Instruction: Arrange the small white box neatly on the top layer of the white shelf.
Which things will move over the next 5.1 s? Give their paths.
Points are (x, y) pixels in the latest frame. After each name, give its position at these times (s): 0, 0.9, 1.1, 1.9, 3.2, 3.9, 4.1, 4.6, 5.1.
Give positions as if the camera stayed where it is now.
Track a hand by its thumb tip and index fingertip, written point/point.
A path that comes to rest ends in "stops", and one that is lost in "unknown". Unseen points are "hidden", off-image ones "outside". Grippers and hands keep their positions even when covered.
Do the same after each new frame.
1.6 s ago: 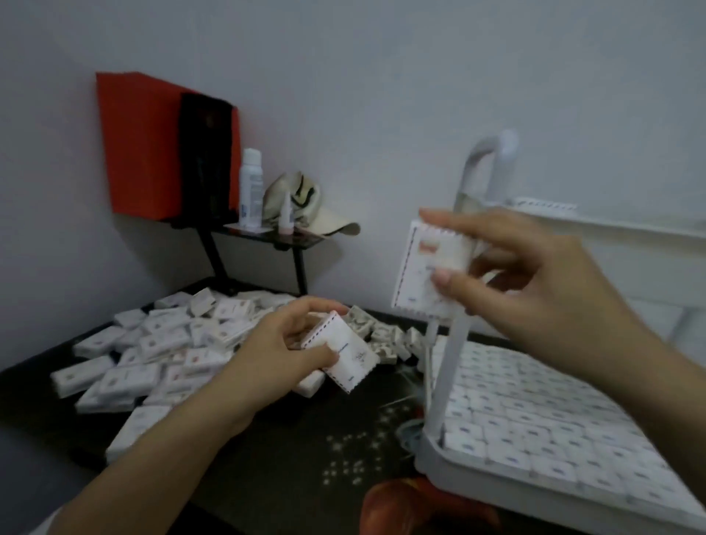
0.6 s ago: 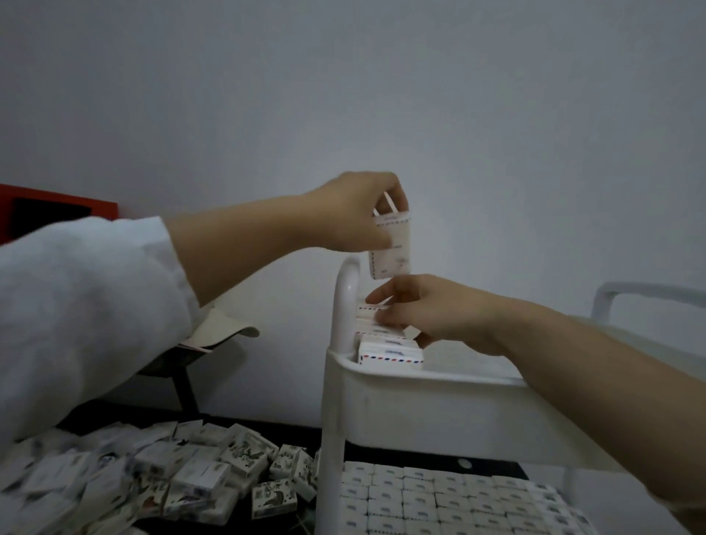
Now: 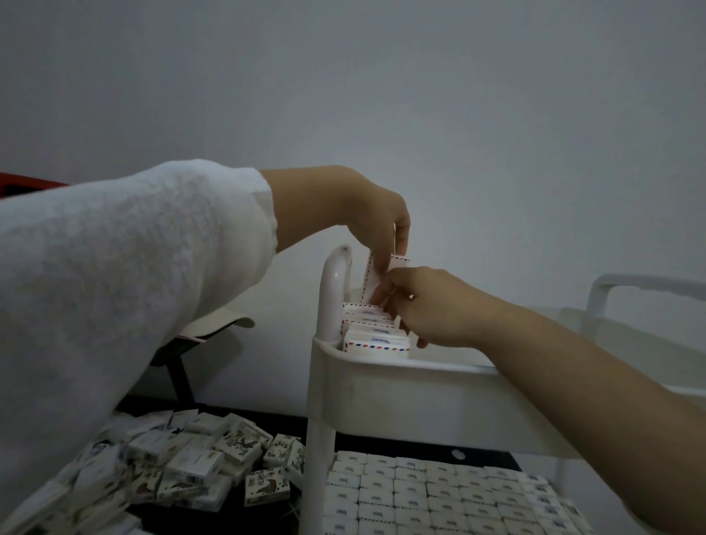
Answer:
small white box with striped edges: outside outside outside outside (324, 187) (371, 203) (378, 240) (367, 290) hidden
small white box with striped edges: outside outside outside outside (430, 224) (364, 296) (365, 303) (363, 304) hidden
left hand: (386, 269)/(397, 252) (178, 354)/(218, 338) outside outside (314, 163)/(323, 152) (378, 193)/(371, 188) (390, 231)/(385, 211) (366, 285)/(366, 275) (302, 234)/(334, 233)
right hand: (398, 293)/(369, 300) (208, 413)/(144, 426) outside outside (419, 201)/(437, 189) (356, 291)/(361, 282) (364, 295)/(356, 296) (404, 273)/(374, 280) (371, 231)/(332, 235)

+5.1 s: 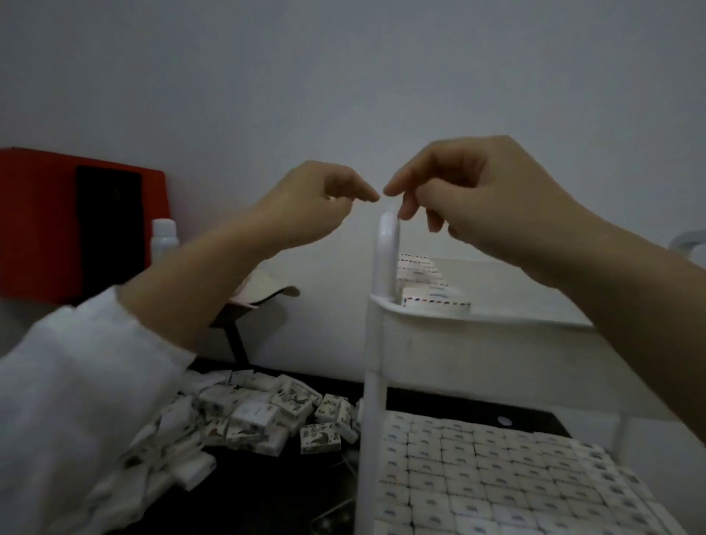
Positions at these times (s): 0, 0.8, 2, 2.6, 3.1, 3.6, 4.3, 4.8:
small white box with striped edges: hidden (128, 444) (182, 333) (451, 149) (434, 207) (426, 238) (410, 260) hidden
small white box with striped edges: hidden (177, 414) (305, 423) (482, 242) (455, 307) (471, 280) (458, 260) (406, 258)
left hand: (347, 198)/(380, 195) (128, 453)/(105, 429) (172, 324)/(166, 285) (442, 125)/(447, 124) (439, 198)/(450, 183) (423, 232)/(436, 223) (417, 241)/(420, 253) (418, 193)/(425, 200)
right hand: (423, 186)/(384, 191) (172, 452)/(171, 399) (287, 440)/(270, 322) (463, 204)/(460, 227) (412, 283)/(419, 299) (429, 255)/(423, 267) (455, 230)/(457, 247) (434, 270)/(413, 251)

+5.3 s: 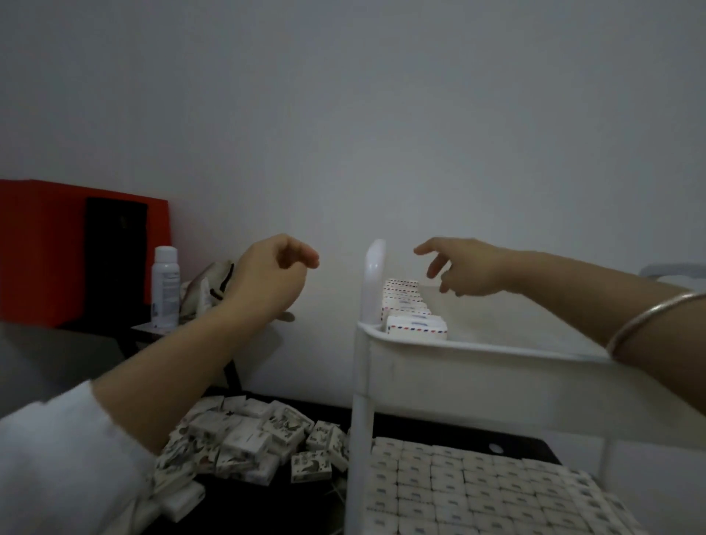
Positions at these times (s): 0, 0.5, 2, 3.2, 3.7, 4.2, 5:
small white box with striped edges: hidden hidden (138, 507) (418, 242) (409, 262) (402, 275) hidden
small white box with striped edges: hidden hidden outside (449, 309) (453, 324) (455, 326) (468, 325)
left hand: (291, 265)/(317, 258) (89, 516)/(116, 523) (162, 501)/(167, 475) (417, 236)/(426, 222) (411, 258)/(422, 250) (413, 268)/(407, 273) (438, 210)/(453, 224)
right hand: (446, 277)/(416, 253) (272, 410)/(291, 424) outside/(256, 480) (424, 304)/(407, 267) (425, 316)/(403, 281) (424, 320)/(410, 278) (468, 340)/(453, 326)

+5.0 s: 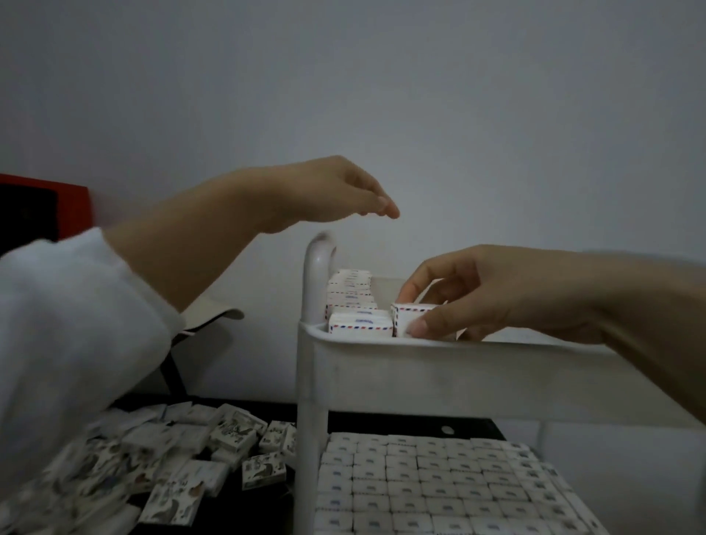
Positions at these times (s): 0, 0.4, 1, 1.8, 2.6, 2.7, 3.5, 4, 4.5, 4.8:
small white box with striped edges: (415, 320) (426, 332) stops
small white box with striped edges: hidden hidden outside outside (160, 378) (243, 279) (413, 231) (405, 300) hidden hidden
small white box with striped edges: hidden hidden outside outside (354, 277) (431, 216) (418, 320) (418, 319) hidden hidden
left hand: (386, 200)/(401, 214) (262, 298)/(281, 271) outside outside (184, 307)/(221, 328) (307, 250)/(279, 249) (420, 231)/(440, 210) (415, 299)/(420, 290) (225, 257)/(290, 235) outside
right hand: (414, 336)/(400, 321) (429, 274)/(424, 244) outside outside (331, 291)/(356, 215) (403, 219)/(440, 167) (408, 295)/(410, 309) (431, 254)/(425, 278) (265, 393)/(242, 382) outside

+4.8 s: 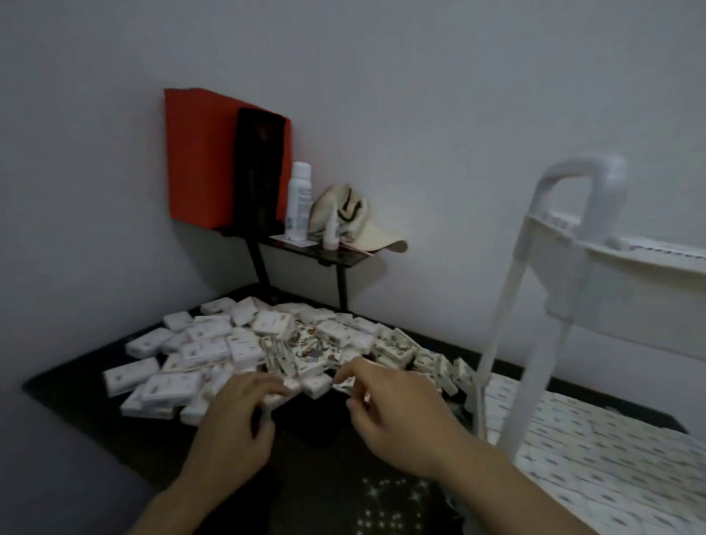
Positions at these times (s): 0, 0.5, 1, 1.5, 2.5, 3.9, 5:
small white box with striped edges: (221, 395) (221, 395) (248, 417) (322, 374) (697, 170) hidden hidden
small white box with striped edges: (281, 393) (281, 393) (305, 444) (410, 393) (643, 239) hidden hidden
left hand: (266, 417)/(293, 396) (241, 422)/(223, 386) (251, 433)/(264, 386) (325, 358)/(347, 336) (685, 159)/outside (255, 364)/(289, 361) (194, 408)/(171, 368)
right hand: (342, 395)/(330, 375) (268, 420)/(267, 379) (298, 440)/(286, 397) (398, 397)/(406, 360) (683, 228)/(671, 211) (362, 359)/(344, 347) (259, 360)/(253, 338)

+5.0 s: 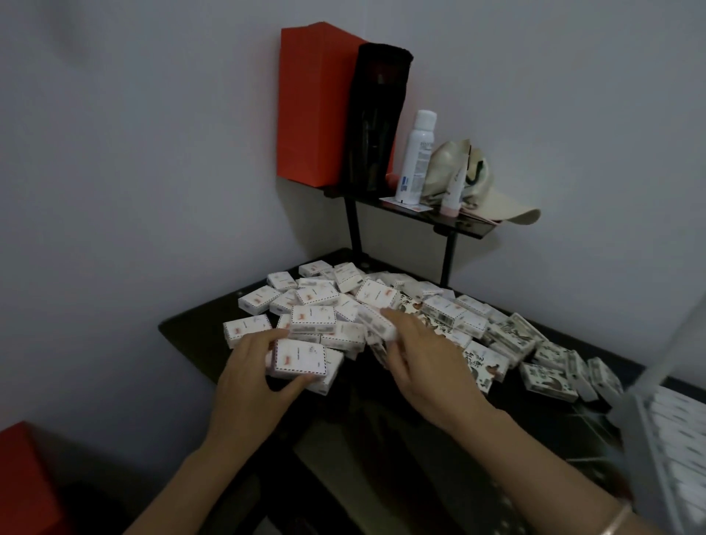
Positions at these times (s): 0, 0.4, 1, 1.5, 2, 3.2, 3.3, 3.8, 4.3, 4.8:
small white box with striped edges: (299, 359) (425, 370) hidden outside outside hidden hidden hidden hidden hidden
small white box with striped edges: (376, 323) (506, 349) hidden outside outside hidden hidden hidden hidden hidden
small white box with striped edges: (312, 319) (312, 319) (312, 319) (312, 319) (312, 319) (312, 319) (312, 319) (312, 319) (315, 317) (544, 293)
small white box with striped edges: (344, 335) (344, 335) (344, 335) (344, 335) (344, 335) (344, 335) (344, 335) (356, 334) (370, 332) outside
left hand: (318, 375)/(292, 330) (430, 388)/(434, 337) unknown
right hand: (386, 335)/(376, 309) (511, 371)/(495, 334) unknown

